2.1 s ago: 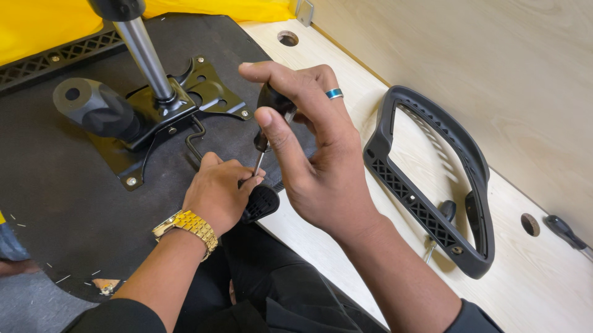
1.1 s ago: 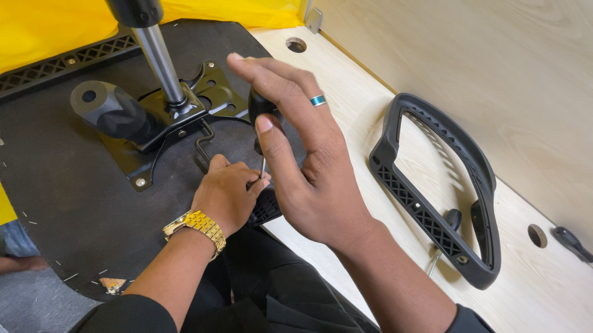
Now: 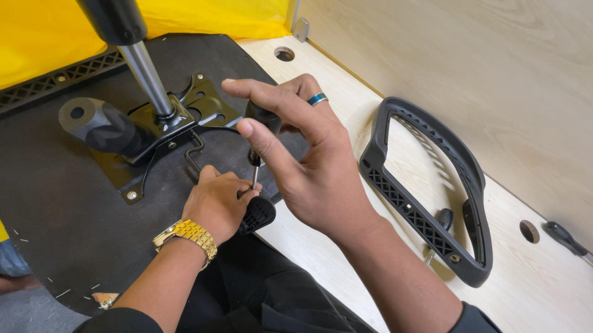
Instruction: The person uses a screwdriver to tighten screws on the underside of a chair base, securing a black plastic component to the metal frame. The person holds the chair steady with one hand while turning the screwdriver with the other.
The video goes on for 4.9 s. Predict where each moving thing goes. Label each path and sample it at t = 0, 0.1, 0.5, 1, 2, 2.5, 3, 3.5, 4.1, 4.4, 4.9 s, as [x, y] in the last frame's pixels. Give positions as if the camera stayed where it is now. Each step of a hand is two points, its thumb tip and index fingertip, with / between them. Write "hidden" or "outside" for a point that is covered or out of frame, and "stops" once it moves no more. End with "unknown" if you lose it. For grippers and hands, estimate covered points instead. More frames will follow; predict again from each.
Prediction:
black-handled screwdriver: [260, 134] [263, 132] [279, 132] [277, 127] [260, 126] [259, 145] [262, 126] [267, 121] [257, 118] [265, 119] [265, 125]
left hand: [256, 193]/[258, 191] [255, 193]/[257, 192] [254, 195]/[255, 191] [249, 194]/[250, 190] [244, 194]/[242, 195] [247, 196]/[242, 201] [249, 197]/[245, 189] [247, 196]/[247, 190] stops
right hand: [247, 133]/[237, 91] [250, 127]/[237, 80] [262, 127]/[254, 78] [271, 127]/[253, 72] [258, 140]/[232, 92] [243, 154]/[220, 102] [250, 146]/[237, 87] [273, 122]/[247, 72] [251, 122]/[236, 83] [253, 124]/[243, 80] [271, 127]/[244, 81]

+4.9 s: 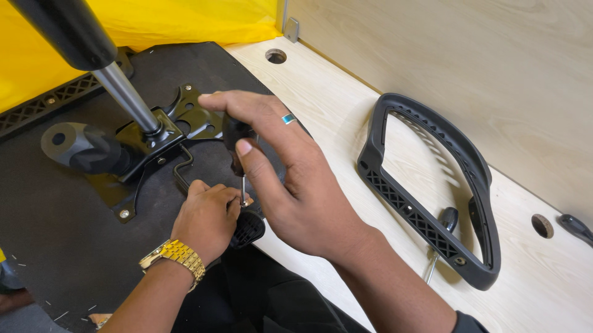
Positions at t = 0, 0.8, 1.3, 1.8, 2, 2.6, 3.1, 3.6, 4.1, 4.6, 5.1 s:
black-handled screwdriver: [237, 146] [243, 146] [235, 146] [235, 143] [239, 143] [237, 141] [242, 145] [247, 145] [227, 149] [249, 148] [228, 146]
left hand: [240, 202]/[245, 201] [240, 203]/[242, 202] [240, 202]/[241, 198] [240, 203]/[241, 196] [240, 202]/[241, 199] [240, 202]/[241, 196] [239, 203]/[245, 201] [238, 201]/[239, 203] [231, 205]/[235, 202] [235, 207]/[237, 196] [233, 208]/[230, 204]
right hand: [244, 147]/[210, 102] [242, 144]/[212, 100] [232, 148]/[206, 107] [226, 151]/[208, 111] [227, 152]/[207, 107] [237, 160]/[214, 105] [229, 156]/[212, 109] [232, 154]/[219, 107] [228, 164]/[208, 121] [251, 160]/[229, 121] [227, 160]/[199, 119]

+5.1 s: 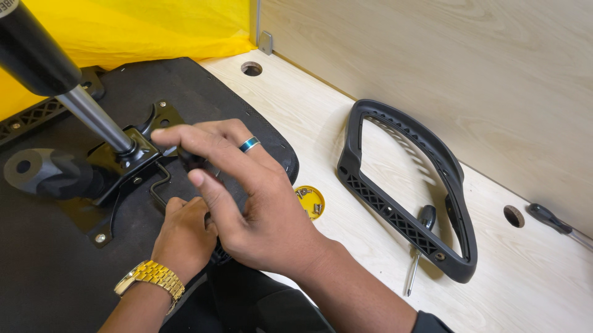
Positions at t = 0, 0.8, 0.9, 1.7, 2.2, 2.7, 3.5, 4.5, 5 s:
black-handled screwdriver: [196, 164] [195, 167] [206, 163] [200, 159] [203, 162] [211, 163] [180, 180] [209, 177] [219, 159]
left hand: [217, 221]/[214, 217] [225, 222]/[227, 214] [217, 225]/[219, 212] [212, 229]/[217, 216] [210, 227]/[223, 217] [212, 226]/[225, 215] [223, 227]/[223, 222] [214, 225]/[223, 224] [207, 227]/[229, 213]
right hand: [195, 177]/[165, 140] [186, 181]/[159, 135] [188, 179]/[175, 138] [192, 179]/[172, 136] [192, 172]/[168, 131] [215, 175]/[183, 118] [184, 196]/[138, 145] [188, 192]/[167, 148] [218, 159]/[185, 123]

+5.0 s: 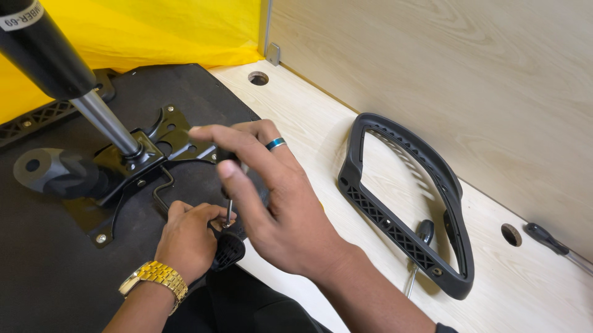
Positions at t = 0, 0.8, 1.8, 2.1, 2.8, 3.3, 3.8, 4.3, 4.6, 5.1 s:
black-handled screwdriver: [228, 166] [250, 172] [228, 157] [220, 163] [209, 167] [217, 166] [215, 164] [217, 161] [211, 164] [215, 159]
upside-down black office chair seat with metal mechanism: [129, 179] [139, 175] [127, 165] [110, 172] [93, 187] [94, 185] [97, 184] [88, 183] [92, 185] [91, 188]
left hand: [208, 231]/[230, 218] [205, 231]/[227, 221] [207, 230]/[227, 221] [217, 225]/[229, 219] [217, 223]/[228, 210] [215, 217]/[226, 212] [218, 216]/[228, 207] stops
right hand: [227, 167]/[197, 132] [240, 170]/[225, 131] [230, 161]/[203, 107] [213, 169]/[196, 125] [212, 172]/[187, 105] [206, 172]/[188, 134] [191, 165]/[181, 126] [217, 160]/[196, 114] [191, 169]/[183, 130] [209, 157]/[190, 112]

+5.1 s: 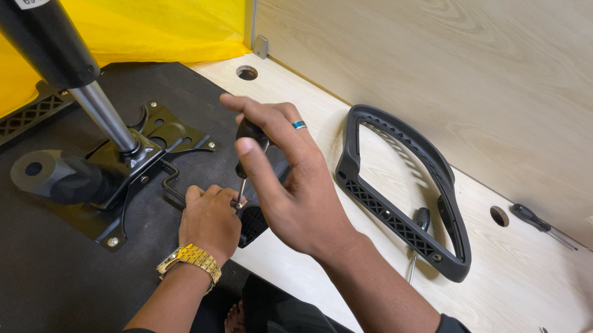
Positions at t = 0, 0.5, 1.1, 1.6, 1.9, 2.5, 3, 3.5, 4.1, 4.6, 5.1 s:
black-handled screwdriver: [249, 146] [239, 148] [228, 173] [264, 176] [258, 178] [264, 178] [271, 167] [259, 158] [259, 159] [266, 158] [247, 150]
upside-down black office chair seat with metal mechanism: [132, 177] [130, 179] [135, 194] [132, 201] [131, 204] [137, 199] [144, 190] [151, 183] stops
right hand: [243, 145]/[224, 99] [242, 147]/[220, 98] [215, 182]/[186, 140] [253, 175]/[245, 137] [260, 170]/[246, 125] [248, 174]/[239, 130] [272, 162]/[260, 114] [255, 157]/[239, 113] [248, 161]/[234, 117] [252, 156]/[245, 109] [240, 162]/[228, 120]

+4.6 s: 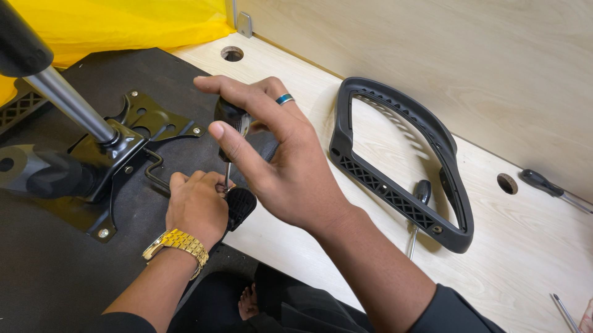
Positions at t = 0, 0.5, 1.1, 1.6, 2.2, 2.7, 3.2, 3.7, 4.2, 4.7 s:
black-handled screwdriver: [230, 130] [207, 122] [204, 122] [214, 128] [203, 125] [219, 130] [213, 127] [204, 118] [212, 116] [219, 116]
right hand: [213, 129]/[198, 76] [201, 136]/[181, 89] [208, 134]/[174, 94] [196, 132]/[170, 93] [200, 134]/[172, 80] [219, 125]/[194, 81] [197, 130]/[177, 91] [182, 131]/[164, 85] [197, 125]/[177, 72] [209, 121]/[188, 74]

